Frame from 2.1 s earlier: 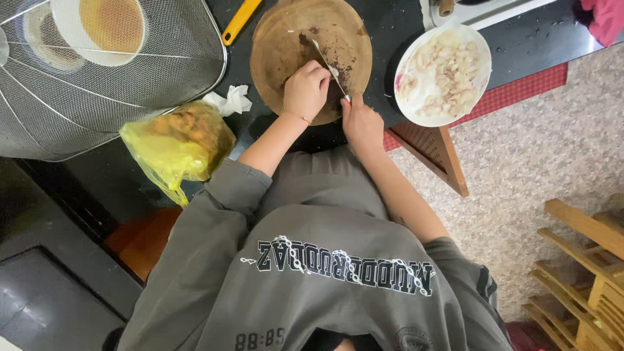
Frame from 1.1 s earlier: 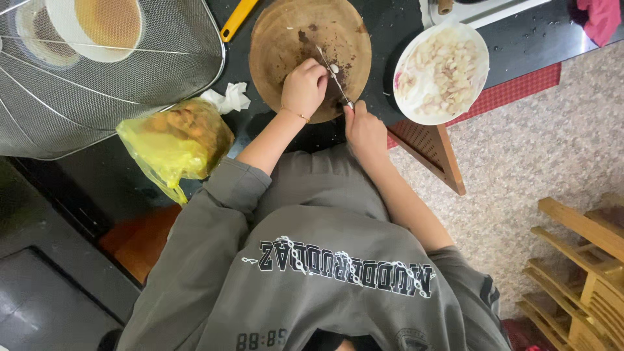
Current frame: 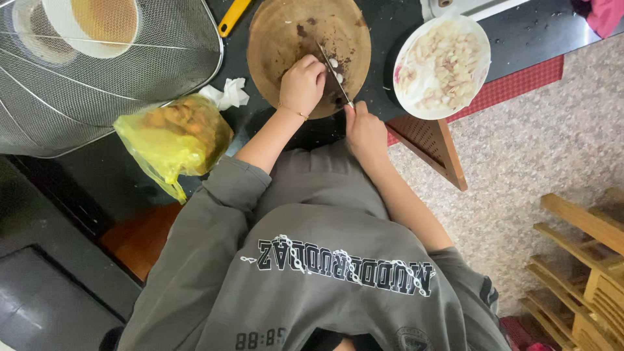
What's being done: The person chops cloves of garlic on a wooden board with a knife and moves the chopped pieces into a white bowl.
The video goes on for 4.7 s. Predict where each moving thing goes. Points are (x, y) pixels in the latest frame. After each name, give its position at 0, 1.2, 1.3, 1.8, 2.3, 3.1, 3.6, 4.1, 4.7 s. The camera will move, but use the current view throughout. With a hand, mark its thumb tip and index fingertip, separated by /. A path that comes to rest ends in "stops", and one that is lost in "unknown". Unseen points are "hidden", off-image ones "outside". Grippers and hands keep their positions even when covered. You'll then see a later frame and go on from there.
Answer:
kitchen knife with wooden handle: (340, 86) (358, 106) (363, 112) (357, 89) (332, 98) (485, 137) (481, 105) (478, 99) (393, 88)
left hand: (322, 71)/(322, 75) (352, 113)/(359, 63) (349, 107)/(352, 56) (337, 96)/(298, 55) (345, 90)/(310, 54) (473, 67)/(486, 30) (441, 63)/(442, 40) outside outside
right hand: (347, 108)/(357, 115) (367, 125)/(383, 129) (375, 133)/(389, 136) (366, 113)/(370, 118) (345, 122)/(349, 126) (496, 163)/(494, 169) (493, 133)/(491, 134) (486, 131)/(482, 138) (400, 120)/(404, 124)

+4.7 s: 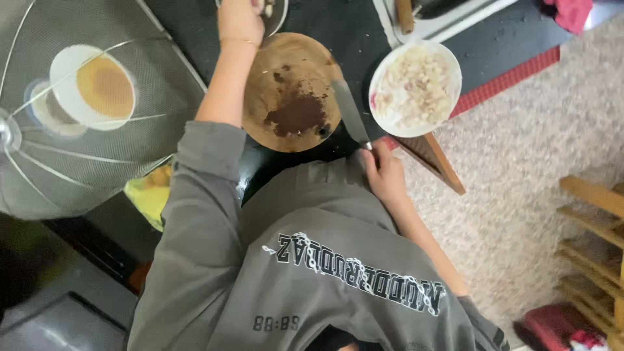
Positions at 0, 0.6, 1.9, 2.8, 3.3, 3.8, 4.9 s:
kitchen knife with wooden handle: (355, 125) (369, 132) (315, 122) (317, 128) (316, 128) (316, 128) (310, 118)
peeled garlic clove: hidden (273, 22) (304, 118) stops
left hand: (253, 10)/(257, 11) (268, 8)/(268, 22) (303, 122)/(305, 125) stops
right hand: (365, 153)/(371, 154) (374, 162)/(381, 168) (326, 142)/(337, 144) (325, 146)/(337, 149) (326, 147)/(338, 151) (325, 147)/(337, 151) (321, 140)/(333, 142)

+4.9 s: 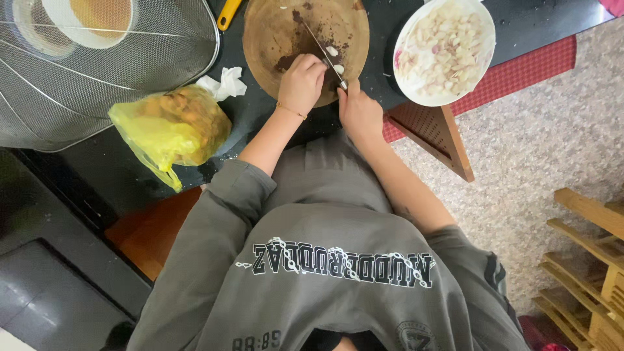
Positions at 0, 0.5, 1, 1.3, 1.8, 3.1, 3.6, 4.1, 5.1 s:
kitchen knife with wooden handle: (331, 65) (332, 71) (332, 72) (337, 78) (333, 73) (318, 93) (370, 92) (490, 122) (511, 68)
peeled garlic clove: (330, 61) (329, 62) (330, 63) (330, 63) (329, 55) (305, 69) (361, 68) hidden hidden
left hand: (323, 68)/(323, 72) (321, 69)/(320, 74) (320, 70)/(320, 74) (321, 71)/(320, 74) (337, 98)/(336, 67) (330, 94)/(291, 57) (379, 83)/(350, 44) (474, 56)/(489, 17) (379, 58)/(379, 55)
right hand: (340, 92)/(352, 95) (340, 95)/(352, 98) (340, 97)/(351, 98) (343, 102)/(355, 107) (347, 100)/(358, 96) (336, 118)/(336, 124) (385, 119)/(381, 130) (510, 153)/(497, 161) (517, 112)/(515, 122)

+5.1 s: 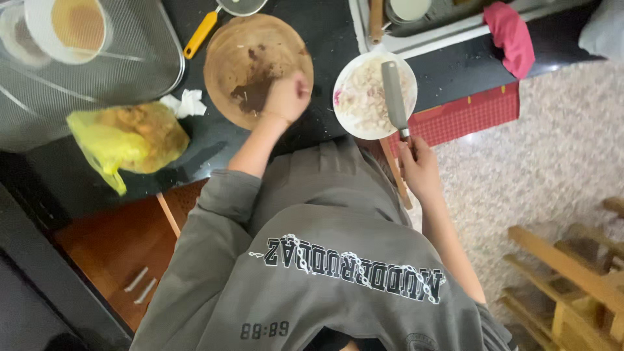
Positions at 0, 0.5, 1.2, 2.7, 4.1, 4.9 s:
kitchen knife with wooden handle: (397, 109) (404, 132) (371, 112) (282, 109) (276, 107) (273, 106)
left hand: (308, 93)/(307, 90) outside outside (261, 92)/(263, 95) (257, 90)/(259, 94) (255, 90)/(257, 93)
right hand: (403, 144)/(403, 153) (396, 164)/(398, 176) (368, 148)/(370, 161) (290, 130)/(300, 131) (280, 127)/(291, 131) (278, 126)/(288, 130)

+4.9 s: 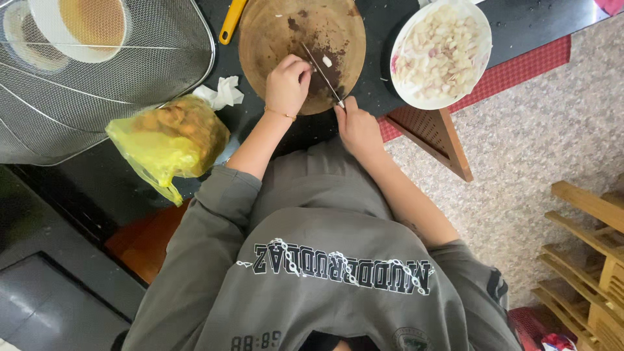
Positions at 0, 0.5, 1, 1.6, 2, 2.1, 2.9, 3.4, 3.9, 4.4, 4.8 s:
kitchen knife with wooden handle: (330, 85) (321, 77) (330, 80) (328, 80) (330, 83) (331, 84) (332, 80) (362, 92) (325, 76) (389, 87) (497, 114)
peeled garlic clove: (314, 67) (316, 65) (319, 63) (319, 64) (319, 64) (320, 64) (319, 63) (319, 62) (313, 64) (387, 65) hidden
left hand: (308, 69)/(310, 72) (308, 69)/(310, 74) (308, 66)/(310, 73) (308, 67)/(310, 71) (308, 68)/(309, 74) (307, 68)/(309, 74) (351, 116)/(358, 70) (322, 88)/(304, 39) (342, 84)/(298, 41) (403, 75)/(373, 32) (454, 67)/(464, 37)
right hand: (337, 109)/(348, 112) (328, 101)/(340, 89) (336, 105)/(347, 106) (335, 104)/(346, 98) (337, 107)/(349, 108) (337, 107)/(350, 108) (346, 106)/(359, 105) (379, 121)/(378, 122) (341, 105)/(342, 110) (395, 125)/(401, 127) (513, 140)/(508, 155)

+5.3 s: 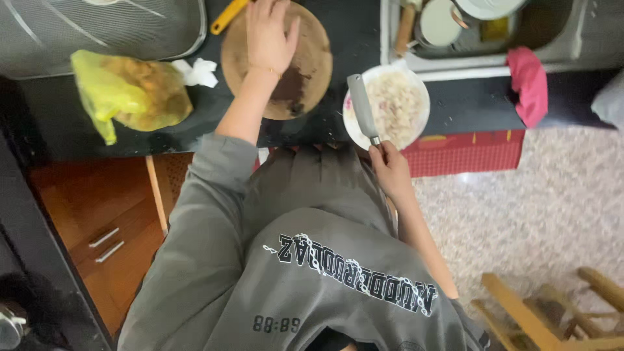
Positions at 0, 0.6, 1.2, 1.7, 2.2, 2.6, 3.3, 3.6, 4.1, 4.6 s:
kitchen knife with wooden handle: (366, 118) (298, 75) (301, 68) (295, 92) (284, 101) (288, 108) (282, 102) (282, 103) (279, 98) (279, 96)
peeled garlic clove: hidden hidden hidden (276, 79) (273, 92) stops
left hand: (296, 16)/(294, 4) outside (280, 49)/(281, 52) (275, 77)/(274, 84) (272, 95)/(272, 100) (268, 96)/(272, 102) stops
right hand: (373, 148)/(378, 160) (305, 103)/(313, 116) (305, 97)/(311, 108) (306, 116)/(317, 116) (297, 121)/(307, 119) (301, 128)/(309, 127) (294, 121)/(304, 119) (294, 123)/(303, 120) (293, 118)/(301, 112) (291, 117)/(300, 112)

